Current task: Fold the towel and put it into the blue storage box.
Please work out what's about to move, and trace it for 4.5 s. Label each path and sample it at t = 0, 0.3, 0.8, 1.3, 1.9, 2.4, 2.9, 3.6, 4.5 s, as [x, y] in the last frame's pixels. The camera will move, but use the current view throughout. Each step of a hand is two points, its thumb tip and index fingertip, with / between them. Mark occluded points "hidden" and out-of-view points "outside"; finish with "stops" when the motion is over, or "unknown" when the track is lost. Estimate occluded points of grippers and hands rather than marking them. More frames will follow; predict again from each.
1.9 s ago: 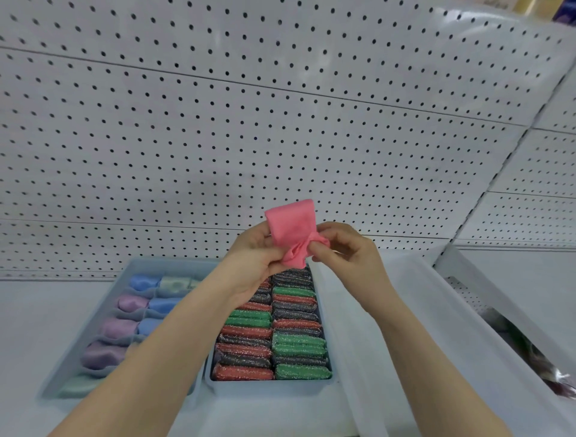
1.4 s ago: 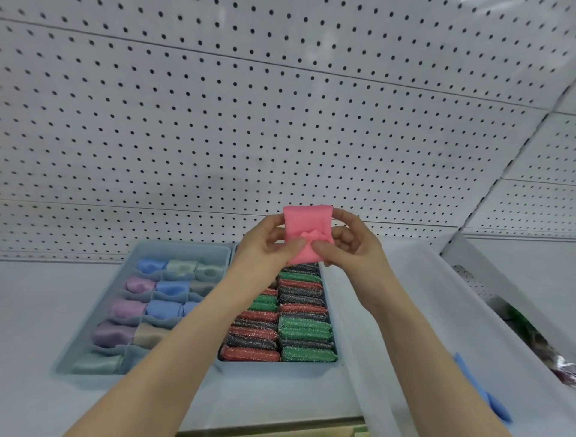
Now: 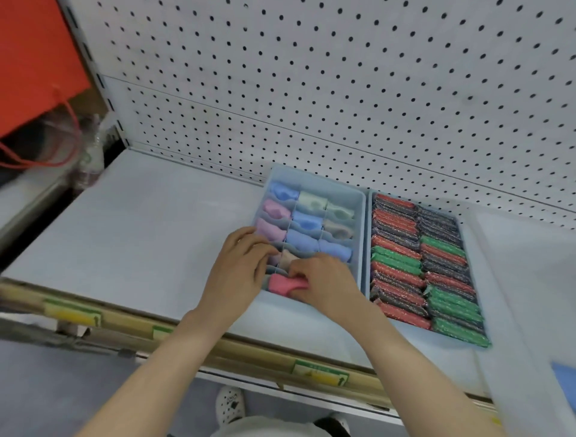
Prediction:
pink towel: [286, 285] [284, 286] [308, 295] stops
blue towel: [566, 382] [566, 382] [566, 382] [532, 388] [510, 262] [536, 223] [487, 221] [488, 216] [477, 204]
left hand: [264, 258]/[271, 259] [259, 258]/[268, 260] [314, 261]/[326, 258] [552, 344]/[550, 337] outside outside outside outside outside
right hand: [287, 288]/[286, 276] [293, 282]/[290, 279] [396, 272]/[387, 267] outside outside outside outside outside outside

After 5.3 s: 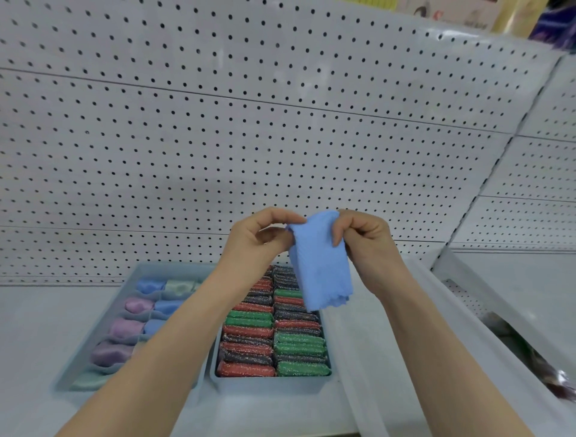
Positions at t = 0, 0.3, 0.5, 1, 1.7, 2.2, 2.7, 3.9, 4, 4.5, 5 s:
blue towel: [320, 259] [315, 257] [305, 265] [310, 255] [280, 253] [278, 254] [267, 283] [181, 370] [173, 374] [169, 380] [177, 383]
left hand: [293, 235]/[301, 222] [294, 234]/[301, 220] [286, 238]/[298, 226] [299, 235]/[302, 227] [276, 243]/[286, 247] [273, 266]/[274, 245] [266, 295]/[266, 273] [108, 362]/[122, 340] [108, 364]/[122, 350] [103, 365]/[121, 361] [101, 366]/[119, 364]
right hand: [342, 239]/[335, 244] [340, 241]/[332, 246] [334, 241]/[320, 250] [319, 224]/[319, 222] [295, 268]/[289, 231] [291, 269]/[286, 268] [279, 284]/[293, 303] [187, 369]/[181, 360] [185, 365]/[179, 360] [171, 367]/[176, 363] [187, 366]/[185, 367]

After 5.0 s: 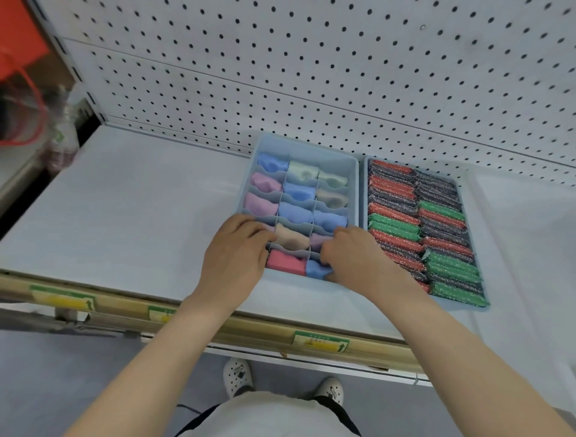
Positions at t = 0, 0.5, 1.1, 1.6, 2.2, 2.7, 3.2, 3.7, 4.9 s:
left hand: [263, 243]/[268, 241] [289, 169]/[301, 162] [304, 168]/[314, 161] [269, 169]/[280, 164] [264, 174]/[275, 166] [247, 208]/[261, 197] [266, 185]/[278, 176] [290, 186]/[292, 183] [254, 199]/[265, 191]
right hand: [331, 259]/[327, 258] [347, 174]/[334, 168] [333, 172]/[324, 172] [299, 169]/[303, 166] [305, 168]/[301, 163] [290, 189]/[294, 189] [333, 186]/[324, 180] [322, 189]/[316, 190] [307, 202]/[300, 195]

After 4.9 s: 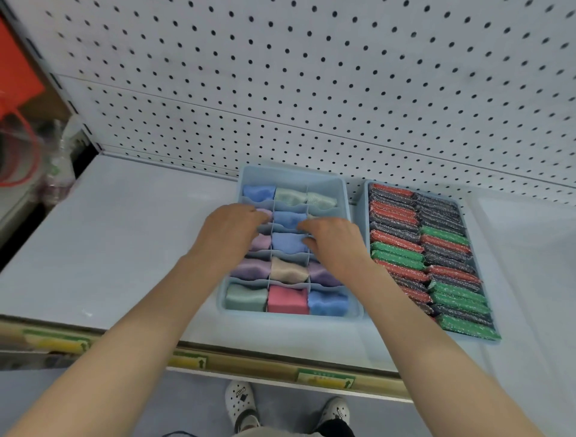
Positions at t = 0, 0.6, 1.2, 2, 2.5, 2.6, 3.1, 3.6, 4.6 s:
left hand: [253, 231]/[264, 221] [261, 240]/[264, 239] [262, 268]/[259, 268] [297, 300]/[299, 295] [312, 275]/[307, 282] [350, 251]/[351, 252] [414, 220]/[403, 192] [425, 247]/[406, 213] [386, 261]/[346, 230]
right hand: [308, 232]/[300, 224] [289, 243]/[283, 235] [286, 263]/[280, 264] [322, 299]/[321, 294] [356, 266]/[347, 263] [417, 235]/[410, 220] [429, 214]/[428, 199] [439, 232]/[439, 213] [419, 266]/[429, 240]

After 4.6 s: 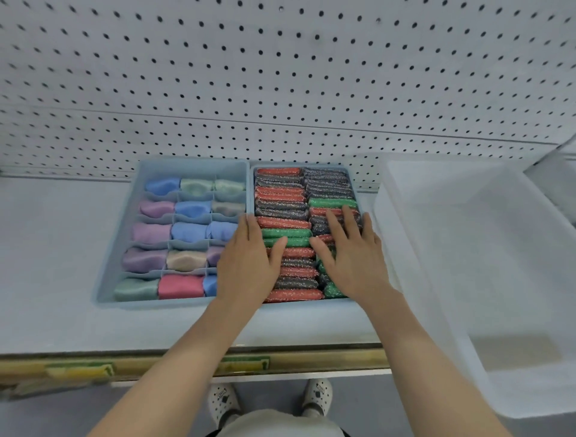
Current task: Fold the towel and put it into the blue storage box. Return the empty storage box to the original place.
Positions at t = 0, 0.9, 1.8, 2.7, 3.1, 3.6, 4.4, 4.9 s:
white plastic storage box: [481, 270] [481, 270] [475, 381] outside outside outside outside hidden
left hand: [282, 237]/[246, 213] [410, 246]/[386, 213] outside outside outside unknown
right hand: [316, 237]/[332, 210] [504, 218]/[529, 189] outside outside outside outside outside unknown

